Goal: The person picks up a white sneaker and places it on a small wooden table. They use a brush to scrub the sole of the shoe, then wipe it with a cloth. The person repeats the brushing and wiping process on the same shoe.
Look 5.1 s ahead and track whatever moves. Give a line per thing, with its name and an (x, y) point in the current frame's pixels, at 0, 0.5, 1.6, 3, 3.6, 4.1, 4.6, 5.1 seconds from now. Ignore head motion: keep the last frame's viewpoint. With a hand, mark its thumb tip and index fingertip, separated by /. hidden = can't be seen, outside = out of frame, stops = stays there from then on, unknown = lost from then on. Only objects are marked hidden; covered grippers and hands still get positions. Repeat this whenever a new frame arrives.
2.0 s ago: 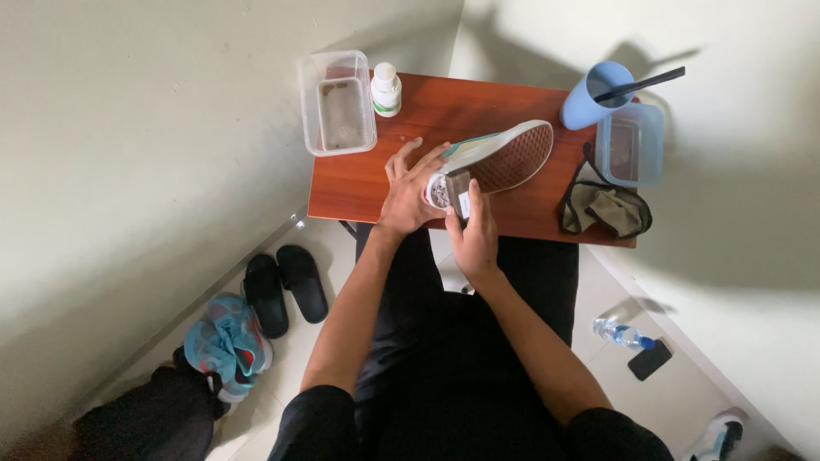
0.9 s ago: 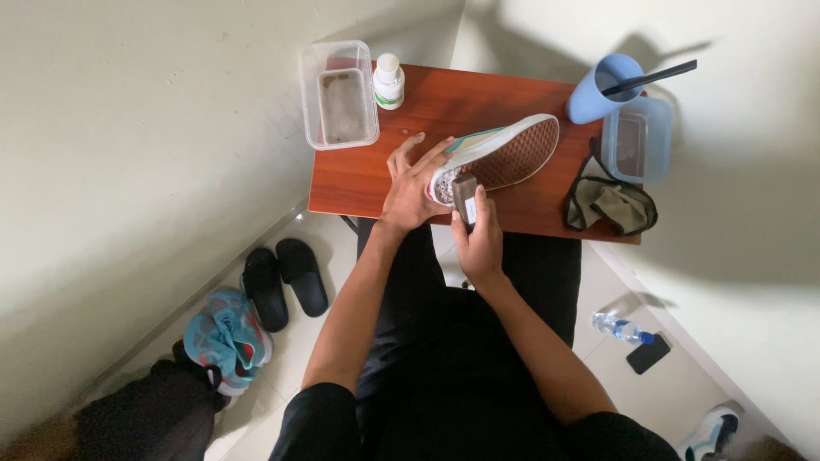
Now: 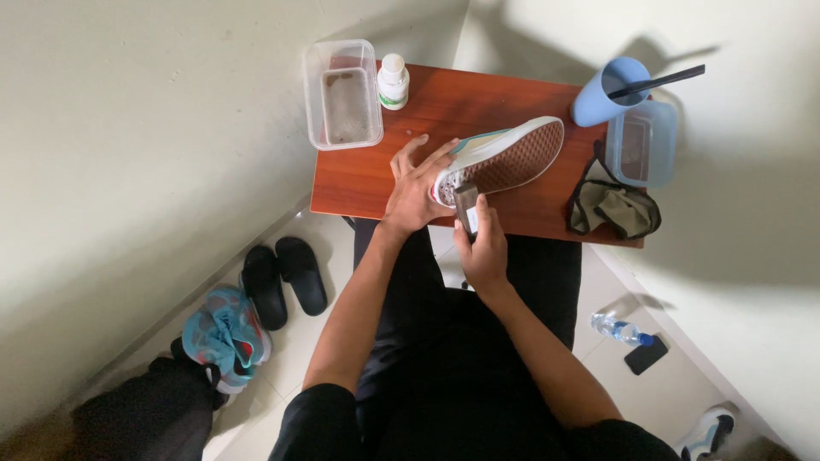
brown wooden shoe brush: (468, 210) (465, 209) (460, 219) (456, 200) (468, 198) stops
right hand: (456, 224)/(479, 196) (456, 223)/(478, 193) (450, 231)/(471, 204) (445, 211)/(469, 184) (454, 209)/(483, 180) (457, 205)/(488, 177) stops

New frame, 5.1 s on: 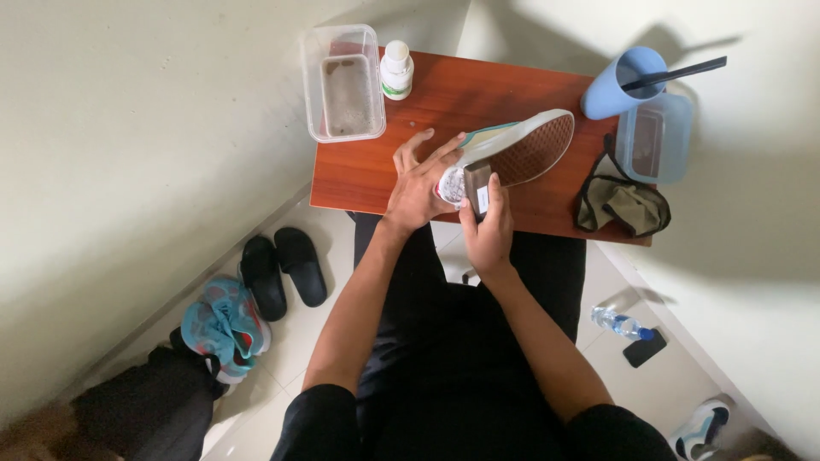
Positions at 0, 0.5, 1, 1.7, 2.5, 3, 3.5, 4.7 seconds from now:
brown wooden shoe brush: (478, 190) (476, 196) (479, 200) (474, 191) (459, 205) (463, 199) (481, 197) (481, 195)
right hand: (465, 199)/(497, 172) (461, 206)/(492, 179) (466, 209)/(496, 183) (462, 199)/(493, 170) (447, 219)/(473, 190) (450, 212)/(479, 183) (467, 207)/(497, 180) (467, 205)/(499, 179)

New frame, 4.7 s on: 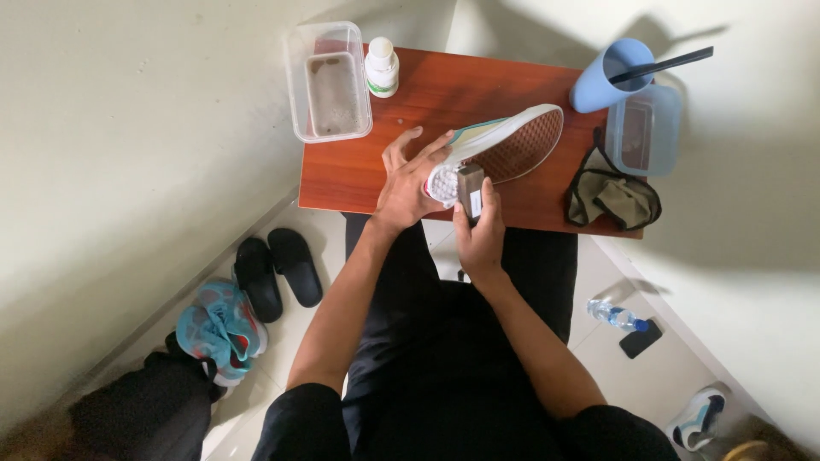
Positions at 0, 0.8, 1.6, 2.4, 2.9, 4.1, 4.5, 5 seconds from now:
brown wooden shoe brush: (470, 193) (483, 193) (466, 189) (460, 198) (468, 205) (464, 189) (467, 189) (453, 202)
left hand: (455, 206)/(453, 150) (454, 202)/(453, 158) (452, 204)/(439, 163) stops
right hand: (457, 204)/(488, 176) (469, 206)/(501, 180) (451, 202)/(482, 170) (450, 209)/(472, 179) (457, 217)/(479, 189) (452, 200)/(479, 169) (455, 198)/(484, 170) (440, 215)/(465, 186)

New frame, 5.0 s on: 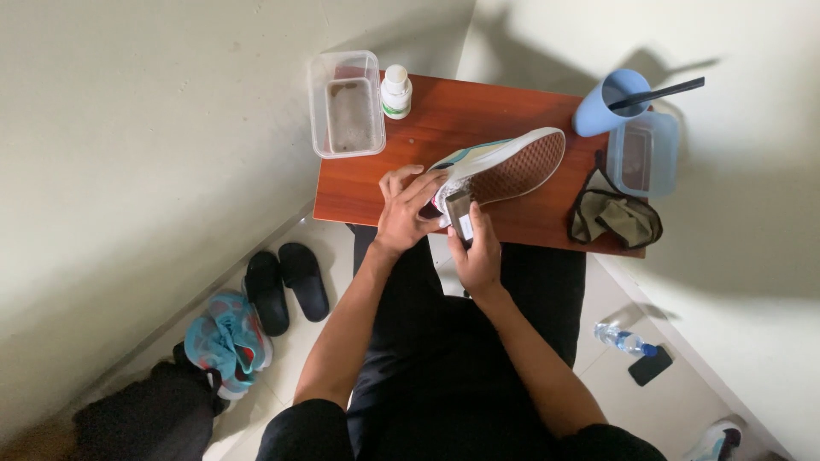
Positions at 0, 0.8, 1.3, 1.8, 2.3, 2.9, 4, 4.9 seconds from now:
brown wooden shoe brush: (461, 218) (480, 215) (473, 197) (476, 192) (476, 203) (476, 206) (476, 222) (477, 194)
right hand: (448, 230)/(473, 203) (468, 225)/(496, 200) (460, 207)/(489, 182) (465, 202)/(494, 177) (463, 211)/(494, 184) (464, 213)/(493, 188) (463, 231)/(490, 205) (466, 205)/(496, 179)

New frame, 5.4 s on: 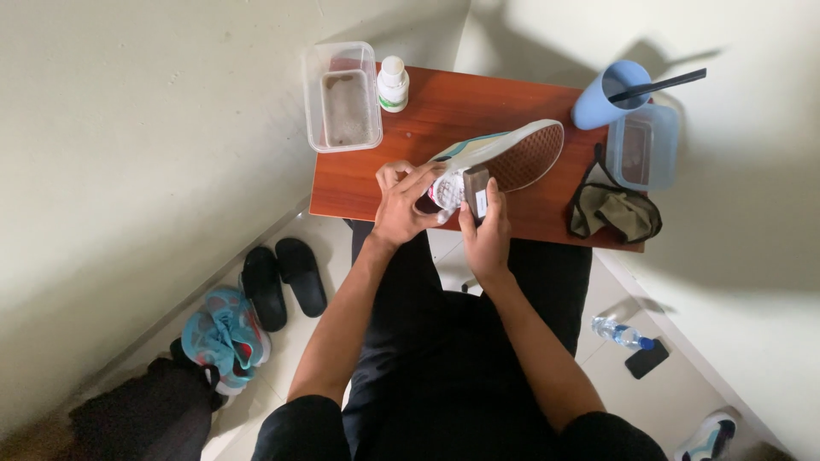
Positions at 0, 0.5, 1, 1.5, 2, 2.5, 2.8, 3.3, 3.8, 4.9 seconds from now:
brown wooden shoe brush: (477, 195) (478, 211) (478, 216) (477, 211) (476, 217) (473, 224) stops
left hand: (454, 213)/(448, 172) (453, 214)/(447, 172) (452, 214)/(447, 172) (454, 214)/(450, 179) (456, 217)/(453, 189) (451, 218)/(455, 200) (449, 229)/(458, 209) (448, 231)/(458, 211) (450, 227)/(457, 212) (451, 216)/(455, 212)
right hand: (464, 203)/(494, 177) (465, 220)/(492, 195) (466, 226)/(494, 201) (462, 223)/(494, 200) (458, 226)/(488, 209) (454, 233)/(482, 219) (455, 235)/(479, 228) stops

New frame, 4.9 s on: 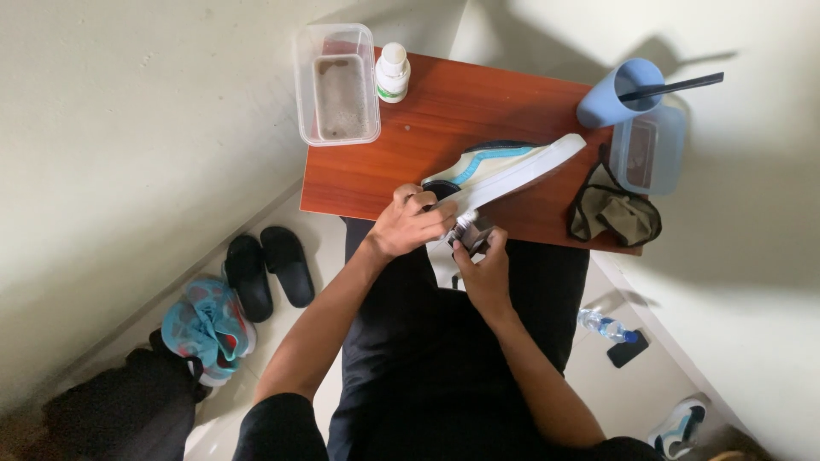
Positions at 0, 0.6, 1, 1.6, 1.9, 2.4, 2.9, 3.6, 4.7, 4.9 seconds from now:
white sneaker with brown waffle sole: (504, 172) (505, 171) (505, 170) (502, 158) (503, 158) (503, 158) (505, 158) (506, 156) (495, 156) (495, 156)
brown wooden shoe brush: (471, 233) (472, 234) (471, 233) (480, 197) (477, 216) (476, 217) (467, 213) (499, 208) (330, 69) (323, 74)
left hand: (452, 221)/(456, 217) (452, 226)/(455, 217) (451, 228)/(456, 215) (453, 214)/(450, 169) (458, 212)/(449, 169) (457, 211)/(448, 168) (458, 212)/(450, 171) (479, 215)/(471, 173) (316, 112)/(317, 89) (312, 118)/(311, 98)
right hand: (454, 243)/(481, 235) (453, 245)/(481, 236) (454, 244)/(481, 235) (466, 207)/(496, 177) (465, 224)/(489, 198) (465, 226)/(491, 197) (457, 221)/(480, 190) (498, 215)/(506, 190) (332, 79)/(345, 81) (334, 85)/(341, 80)

